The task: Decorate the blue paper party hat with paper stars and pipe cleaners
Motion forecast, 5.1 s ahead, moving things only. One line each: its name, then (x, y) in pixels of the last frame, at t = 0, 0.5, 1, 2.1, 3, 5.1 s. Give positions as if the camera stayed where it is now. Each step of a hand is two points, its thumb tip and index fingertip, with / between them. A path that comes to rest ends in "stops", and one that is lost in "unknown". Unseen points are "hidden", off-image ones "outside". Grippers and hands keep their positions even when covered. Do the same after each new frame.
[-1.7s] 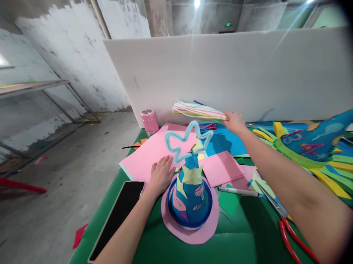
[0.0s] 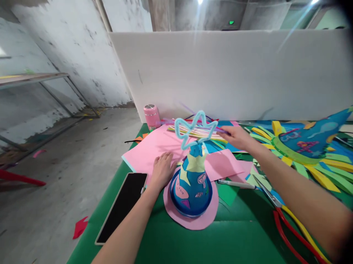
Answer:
bunch of red and purple pipe cleaners: (201, 128) (182, 161) (179, 162) (221, 162) stops
light blue pipe cleaner: hidden hidden hidden (229, 123) (297, 251) outside
left hand: (176, 162)/(176, 156) (165, 162)/(167, 163) (168, 195)/(165, 188) (166, 180)/(167, 173) outside outside
right hand: (218, 134)/(219, 137) (216, 173)/(215, 172) (211, 156)/(204, 150) (212, 138)/(212, 140) outside outside

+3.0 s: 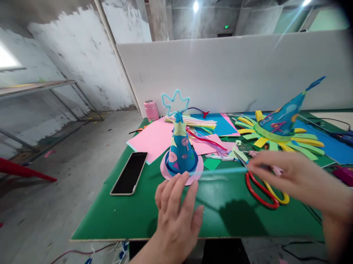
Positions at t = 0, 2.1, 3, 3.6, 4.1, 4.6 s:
blue party hat with pink brim and stars: (181, 151) (181, 151) (182, 147) (183, 147) (178, 141) (145, 113)
light blue pipe cleaner: (234, 171) (215, 191) (211, 169) (216, 179) (215, 183) (215, 187)
left hand: (195, 204)/(198, 185) (170, 212)/(171, 196) (181, 152)/(175, 136) (190, 149)/(180, 132) (184, 145)/(177, 132) (161, 121)/(139, 101)
right hand: (252, 170)/(252, 174) (199, 189)/(199, 197) (194, 164)/(192, 168) (191, 175)/(189, 178) (193, 185)/(190, 187) (193, 192)/(190, 194)

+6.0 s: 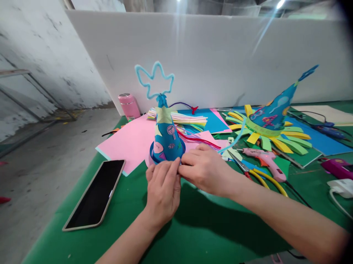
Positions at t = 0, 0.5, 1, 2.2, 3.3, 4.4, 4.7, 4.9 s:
light blue pipe cleaner: (218, 153) (221, 161) (230, 191) (202, 198) (185, 209) (175, 202) (180, 200) (179, 201)
left hand: (176, 175)/(183, 158) (179, 176)/(183, 173) (176, 176)/(180, 173) (182, 176)/(180, 185) (179, 172)/(176, 182) (176, 165)/(176, 174) (168, 163)/(176, 172) (177, 170)/(177, 176)
right hand: (184, 168)/(185, 171) (191, 171)/(186, 168) (199, 185)/(204, 196) (189, 168)/(188, 173) (186, 179)/(185, 187) (180, 175)/(182, 186) (183, 176)/(185, 187) (183, 178)/(186, 190)

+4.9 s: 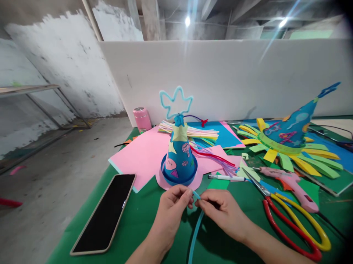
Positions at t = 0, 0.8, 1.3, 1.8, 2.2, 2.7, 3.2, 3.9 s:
light blue pipe cleaner: (196, 231) (192, 245) (188, 242) (212, 230) (211, 232) (215, 237) (203, 234) (229, 235)
left hand: (193, 191)/(193, 199) (191, 187)/(194, 197) (210, 206)/(210, 216) (207, 202)/(208, 212) (214, 213)/(212, 223) (213, 207)/(210, 219) (196, 195)/(194, 203) (194, 196)/(195, 208)
right hand: (199, 202)/(203, 217) (199, 199)/(199, 211) (201, 192)/(200, 202) (202, 189)/(198, 196) (204, 185)/(206, 194) (206, 181)/(208, 190) (194, 206)/(197, 218) (200, 207)/(210, 218)

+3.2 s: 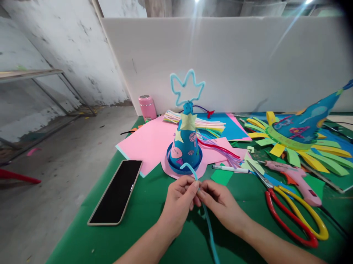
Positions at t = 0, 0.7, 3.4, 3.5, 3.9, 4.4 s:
blue party hat with yellow-green fringe: (302, 125) (302, 125) hidden hidden (236, 106) (238, 109)
light blue pipe cleaner: (207, 216) (233, 219) (216, 208) (215, 209) (215, 209) (219, 211)
left hand: (201, 182)/(199, 189) (199, 183)/(200, 194) (204, 192)/(204, 202) (204, 191)/(204, 202) (206, 193)/(205, 204) (206, 192)/(207, 203)
right hand: (199, 192)/(201, 202) (205, 193)/(214, 203) unknown

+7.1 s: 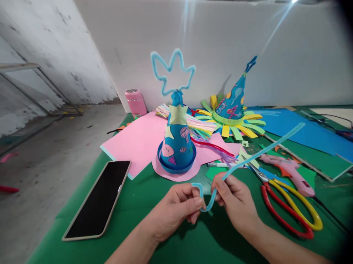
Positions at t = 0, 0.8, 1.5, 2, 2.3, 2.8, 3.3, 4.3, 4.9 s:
light blue pipe cleaner: (243, 163) (230, 153) (221, 145) (240, 150) (237, 149) (246, 151) (249, 156) (253, 174) (244, 158)
left hand: (206, 199)/(202, 207) (205, 197)/(197, 211) (205, 189)/(204, 207) (204, 188)/(201, 205) (203, 187)/(201, 203) (202, 188)/(201, 196) (203, 188)/(200, 200) (208, 203)/(205, 206) (202, 187)/(201, 196)
right hand: (216, 179)/(214, 192) (208, 186)/(208, 198) (208, 182)/(207, 190) (210, 181)/(207, 185) (210, 180)/(207, 186) (211, 184)/(207, 186) (205, 188)/(198, 187) (205, 189)/(199, 188) (208, 190)/(203, 181)

